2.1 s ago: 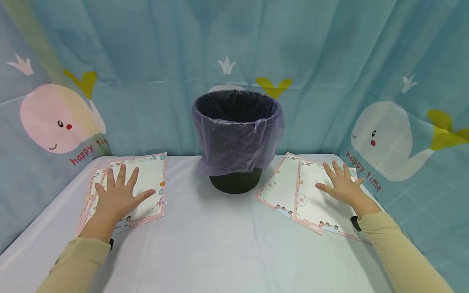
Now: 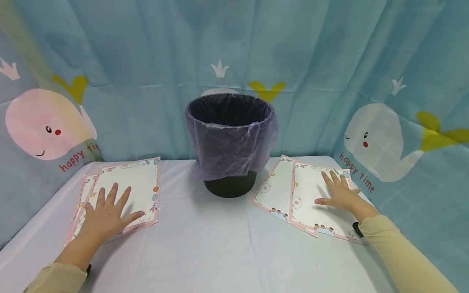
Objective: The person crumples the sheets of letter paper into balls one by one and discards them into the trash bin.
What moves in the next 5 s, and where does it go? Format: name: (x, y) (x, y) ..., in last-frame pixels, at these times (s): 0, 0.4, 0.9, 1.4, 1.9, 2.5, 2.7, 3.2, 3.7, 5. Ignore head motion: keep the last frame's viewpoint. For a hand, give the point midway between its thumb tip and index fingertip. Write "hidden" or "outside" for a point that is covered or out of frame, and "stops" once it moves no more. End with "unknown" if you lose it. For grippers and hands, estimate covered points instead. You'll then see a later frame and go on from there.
pink-bordered letter paper sheet: (320, 198) (320, 198) (320, 198) (320, 198) (320, 198) (320, 198) (320, 198) (321, 197) (316, 203) (245, 195)
left hand: (129, 200) (141, 201) (182, 212) (227, 212) (261, 208) (299, 205) (299, 207) (298, 205) (298, 198) (236, 210)
right hand: (316, 188) (317, 188) (321, 189) (322, 191) (323, 196) (323, 197) (323, 196) (321, 195) (313, 189) (247, 208)

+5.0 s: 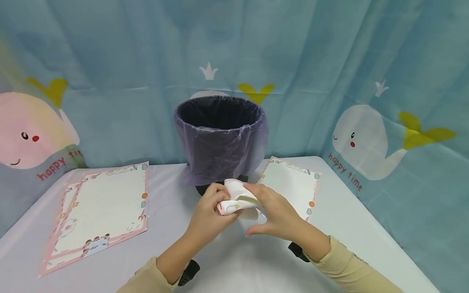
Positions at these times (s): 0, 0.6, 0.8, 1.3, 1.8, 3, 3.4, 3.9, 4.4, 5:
pink-bordered letter paper sheet: (238, 199) (217, 204) (211, 209) (203, 209) (209, 204) (219, 193) (222, 198) (223, 196) (228, 186) (225, 195)
left hand: (230, 214) (210, 202) (195, 196) (175, 187) (201, 184) (204, 190) (208, 194) (207, 192) (211, 181) (216, 192)
right hand: (241, 212) (208, 209) (201, 211) (202, 216) (211, 203) (221, 192) (214, 199) (216, 200) (227, 190) (224, 196)

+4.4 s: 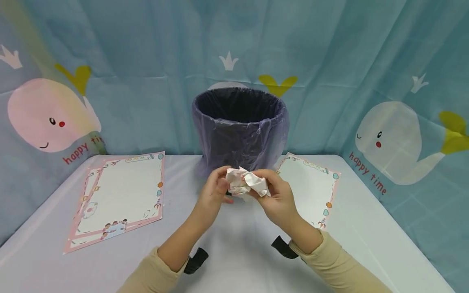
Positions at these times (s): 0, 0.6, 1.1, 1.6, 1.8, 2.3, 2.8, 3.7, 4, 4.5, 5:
pink-bordered letter paper sheet: (245, 182) (241, 192) (244, 195) (247, 201) (245, 195) (245, 196) (243, 196) (248, 188) (244, 187) (248, 185) (251, 196)
left hand: (228, 176) (232, 187) (230, 198) (233, 198) (238, 190) (239, 195) (238, 197) (243, 193) (237, 193) (233, 197) (237, 208)
right hand: (244, 186) (240, 192) (236, 198) (240, 209) (242, 202) (240, 201) (239, 204) (246, 184) (242, 183) (246, 182) (245, 191)

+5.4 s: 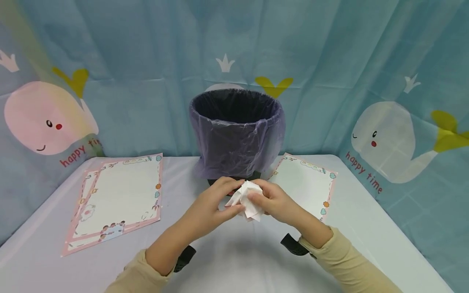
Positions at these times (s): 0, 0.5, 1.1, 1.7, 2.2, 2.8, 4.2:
pink-bordered letter paper sheet: (246, 199) (243, 188) (241, 192) (239, 194) (239, 186) (240, 178) (243, 190)
left hand: (240, 196) (234, 187) (231, 190) (232, 191) (228, 184) (234, 180) (233, 181)
right hand: (241, 194) (239, 187) (239, 193) (238, 197) (234, 191) (239, 178) (243, 186)

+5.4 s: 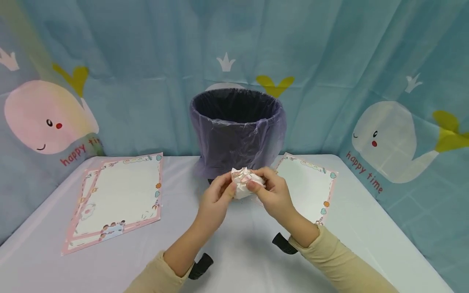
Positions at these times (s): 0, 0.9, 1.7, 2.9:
left hand: (235, 182) (235, 192) (220, 162) unknown
right hand: (241, 182) (239, 184) (253, 182) unknown

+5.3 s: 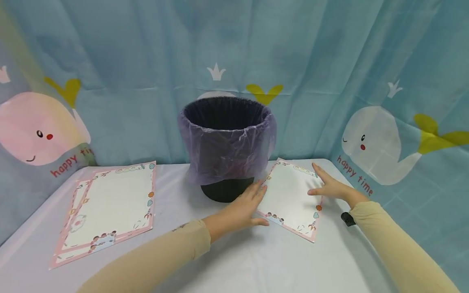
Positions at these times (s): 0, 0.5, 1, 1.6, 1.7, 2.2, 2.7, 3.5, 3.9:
pink-bordered letter paper sheet: (289, 196) (289, 196) (294, 197) (292, 208) (290, 211) (282, 217) (260, 208) (231, 191) (221, 189)
left hand: (264, 204) (276, 206) (271, 208) (276, 206) (277, 208) (268, 215) (244, 211) (216, 182) (207, 171)
right hand: (307, 178) (311, 188) (309, 191) (300, 209) (297, 214) (290, 215) (270, 211) (245, 184) (227, 185)

